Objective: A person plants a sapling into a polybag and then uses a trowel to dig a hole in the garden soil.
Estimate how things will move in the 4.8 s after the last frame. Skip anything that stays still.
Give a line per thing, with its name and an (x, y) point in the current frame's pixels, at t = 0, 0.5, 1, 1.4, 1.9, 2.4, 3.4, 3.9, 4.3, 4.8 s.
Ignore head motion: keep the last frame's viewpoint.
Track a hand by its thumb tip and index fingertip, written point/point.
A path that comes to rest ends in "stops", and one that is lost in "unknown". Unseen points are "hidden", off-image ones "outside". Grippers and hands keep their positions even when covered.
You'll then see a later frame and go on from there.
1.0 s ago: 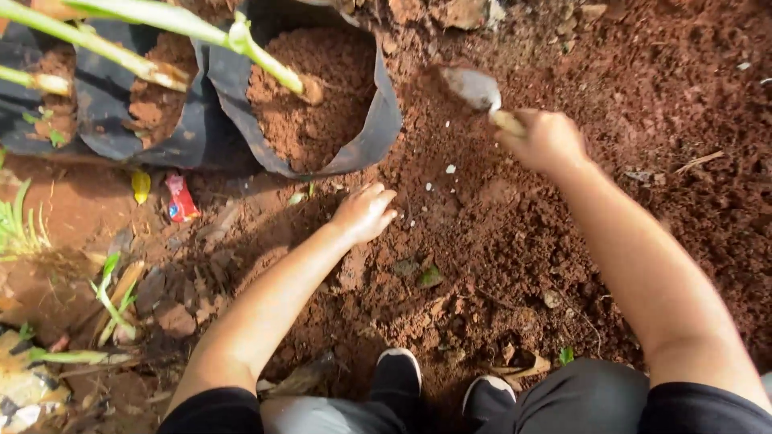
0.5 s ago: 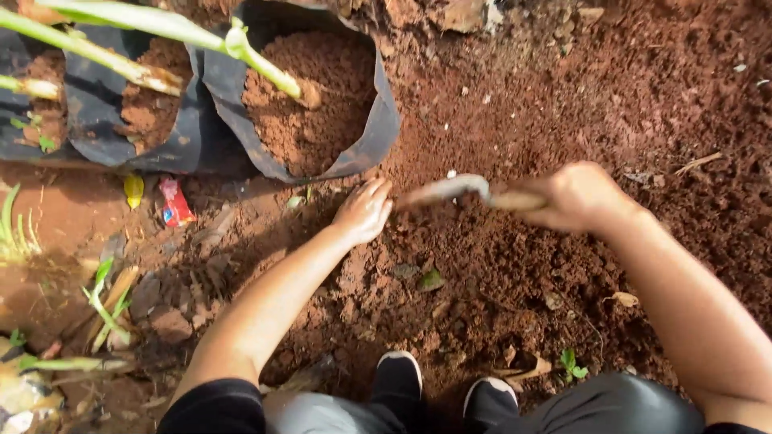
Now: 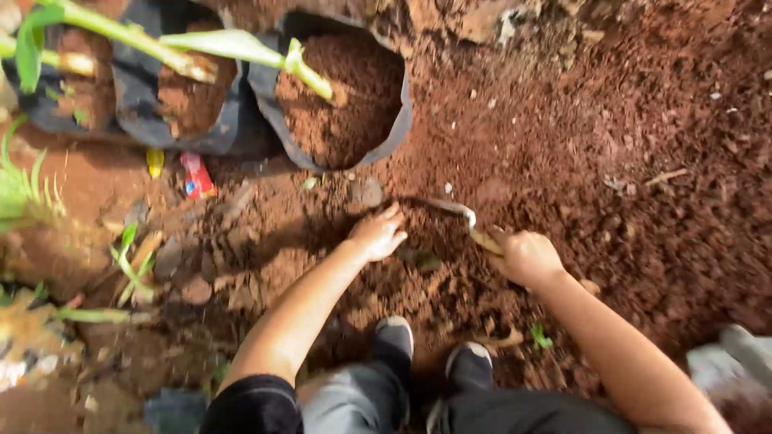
metal garden trowel with wooden handle: (461, 213) (477, 318) (384, 367) (354, 339) stops
left hand: (406, 241)/(401, 223) (370, 383)/(375, 365) outside outside outside outside outside outside outside outside
right hand: (487, 261)/(493, 235) (457, 401)/(487, 390) outside outside outside outside outside outside outside outside

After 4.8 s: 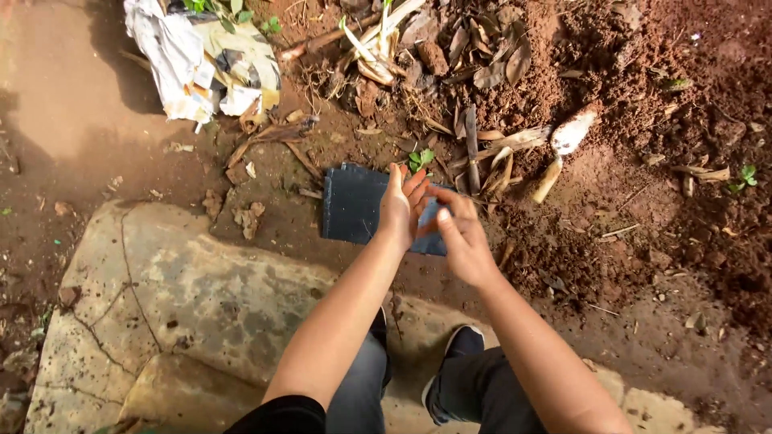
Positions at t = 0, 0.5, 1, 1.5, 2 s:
left hand: (395, 162)/(407, 168) (397, 175)/(410, 168) (396, 168)/(415, 157) (389, 164)/(417, 156) (407, 166)/(424, 160)
right hand: (437, 212)/(418, 229) (418, 225)/(406, 221) (414, 229)/(408, 211) (417, 227)/(408, 206) (411, 214)/(408, 190)

